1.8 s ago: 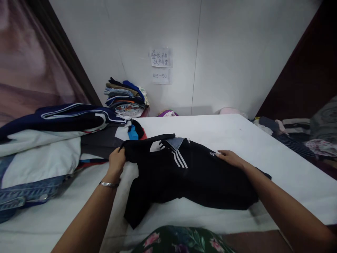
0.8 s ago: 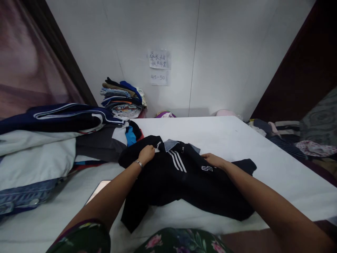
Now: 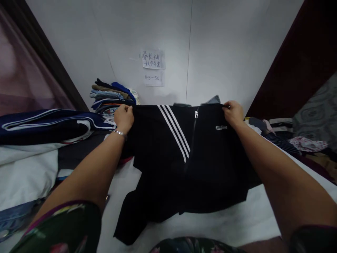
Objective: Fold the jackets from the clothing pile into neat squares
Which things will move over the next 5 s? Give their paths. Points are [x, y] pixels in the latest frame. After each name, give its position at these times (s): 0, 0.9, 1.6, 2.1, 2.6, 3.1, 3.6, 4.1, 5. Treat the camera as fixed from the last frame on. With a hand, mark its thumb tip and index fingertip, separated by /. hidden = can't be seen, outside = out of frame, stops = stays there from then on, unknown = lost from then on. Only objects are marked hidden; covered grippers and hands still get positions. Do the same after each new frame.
black jacket with white stripes: [187, 163] [186, 170] [183, 173] [188, 188] [186, 180] [181, 166] [180, 164] [182, 164] [183, 174]
left hand: [130, 110]/[131, 112] [144, 184]/[140, 181] [140, 191]/[146, 177] [134, 172]/[133, 167] [151, 145]/[145, 140] [144, 125]/[139, 123] [137, 170]/[132, 162] [127, 184]/[121, 180] [139, 184]/[136, 174]
right hand: [225, 110]/[224, 110] [240, 182]/[240, 175] [226, 181]/[230, 163] [254, 174]/[248, 163] [218, 143]/[222, 136] [212, 122]/[215, 117] [226, 163]/[225, 158] [240, 177]/[237, 167] [244, 166]/[241, 160]

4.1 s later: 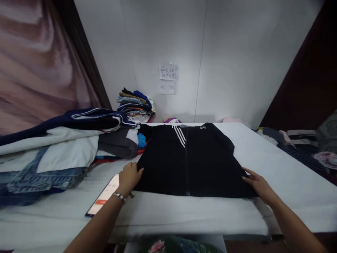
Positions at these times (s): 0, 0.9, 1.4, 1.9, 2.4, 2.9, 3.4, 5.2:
black jacket with white stripes: [187, 159] [188, 167] [185, 169] [186, 167] [186, 169] [187, 167] [188, 165] [186, 168]
left hand: [142, 168]/[137, 166] [151, 169]/[149, 163] [161, 182]/[166, 177] unknown
right hand: [241, 176]/[240, 168] [246, 166]/[244, 162] [229, 146]/[230, 146] [259, 145]/[257, 141] [223, 137]/[225, 141] [211, 128]/[212, 131] [207, 137]/[205, 136] [245, 193]/[242, 185]

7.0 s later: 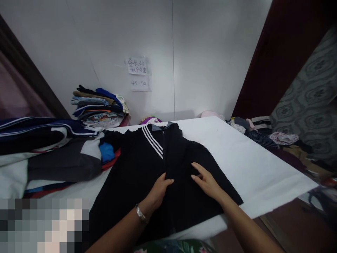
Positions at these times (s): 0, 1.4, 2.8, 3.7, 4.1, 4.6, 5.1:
black jacket with white stripes: [164, 176] [166, 180] [150, 177] [154, 176] [158, 180] [159, 175] [159, 173]
left hand: [176, 180]/[175, 173] [167, 122]/[166, 116] [146, 107]/[147, 103] [189, 211]/[188, 192] [161, 152]/[160, 151] [159, 146]/[159, 148] [154, 144]/[155, 147]
right hand: [194, 175]/[192, 163] [225, 182]/[224, 169] [166, 185]/[160, 178] [180, 166]/[179, 159] [180, 142]/[183, 138] [177, 124]/[177, 120] [173, 126]/[175, 124]

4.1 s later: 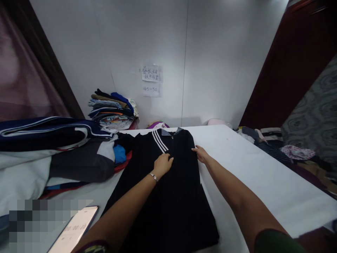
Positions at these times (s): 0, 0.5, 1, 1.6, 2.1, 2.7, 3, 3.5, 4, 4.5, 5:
left hand: [172, 158]/[171, 157] [169, 151]/[169, 153] [164, 148]/[165, 152] [167, 159]/[159, 154] [167, 161]/[159, 160] [171, 186]/[169, 179] [185, 191]/[179, 177] [184, 194]/[180, 179] stops
right hand: [191, 149]/[193, 145] [187, 130]/[187, 127] [183, 132]/[185, 130] [188, 157]/[193, 150] [198, 170]/[201, 159] [200, 183]/[197, 170] [179, 162]/[179, 151] [174, 146]/[177, 142] [174, 153]/[176, 147] [182, 185]/[181, 176] [187, 203]/[187, 186]

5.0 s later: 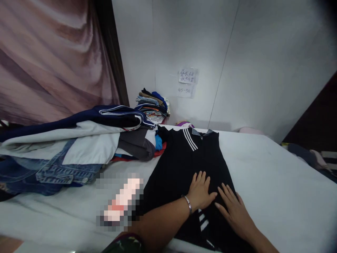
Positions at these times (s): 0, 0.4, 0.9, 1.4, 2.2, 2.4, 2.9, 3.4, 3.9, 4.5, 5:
left hand: [217, 193]/[210, 177] [218, 193]/[210, 176] [217, 192]/[210, 177] [203, 172]/[200, 168] [205, 184]/[200, 179] [206, 184]/[201, 177] [203, 183]/[201, 173] [196, 183]/[196, 175] [195, 182]/[195, 178] [195, 173]/[193, 178] [193, 175]/[192, 181]
right hand: [216, 203]/[216, 187] [218, 202]/[218, 188] [217, 212]/[217, 195] [235, 214]/[230, 200] [210, 252]/[208, 218] [205, 238]/[206, 217] [207, 220]/[204, 222] [202, 214]/[198, 207] [205, 183]/[207, 173] [196, 170]/[198, 162] [191, 163]/[193, 157]

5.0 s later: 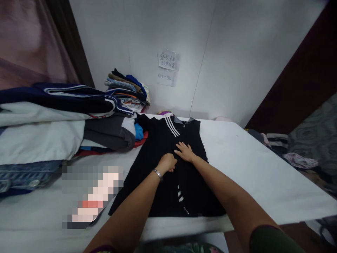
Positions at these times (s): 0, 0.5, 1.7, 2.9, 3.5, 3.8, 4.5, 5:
black jacket with white stripes: [170, 165] [171, 167] [176, 165] [168, 157] [171, 154] [170, 153] [165, 157] [169, 161]
left hand: [176, 161]/[175, 166] [174, 162]/[173, 165] [183, 144]/[179, 145] [183, 129]/[181, 131] [192, 123]/[189, 124] [188, 124]/[185, 125] [196, 128]/[192, 127] [152, 122]/[147, 118]
right hand: [175, 150]/[176, 144] [196, 156]/[198, 150] [187, 165]/[187, 153] [185, 170]/[183, 158] [181, 174]/[180, 161] [181, 175]/[180, 162] [184, 175]/[182, 161] [184, 175]/[182, 163]

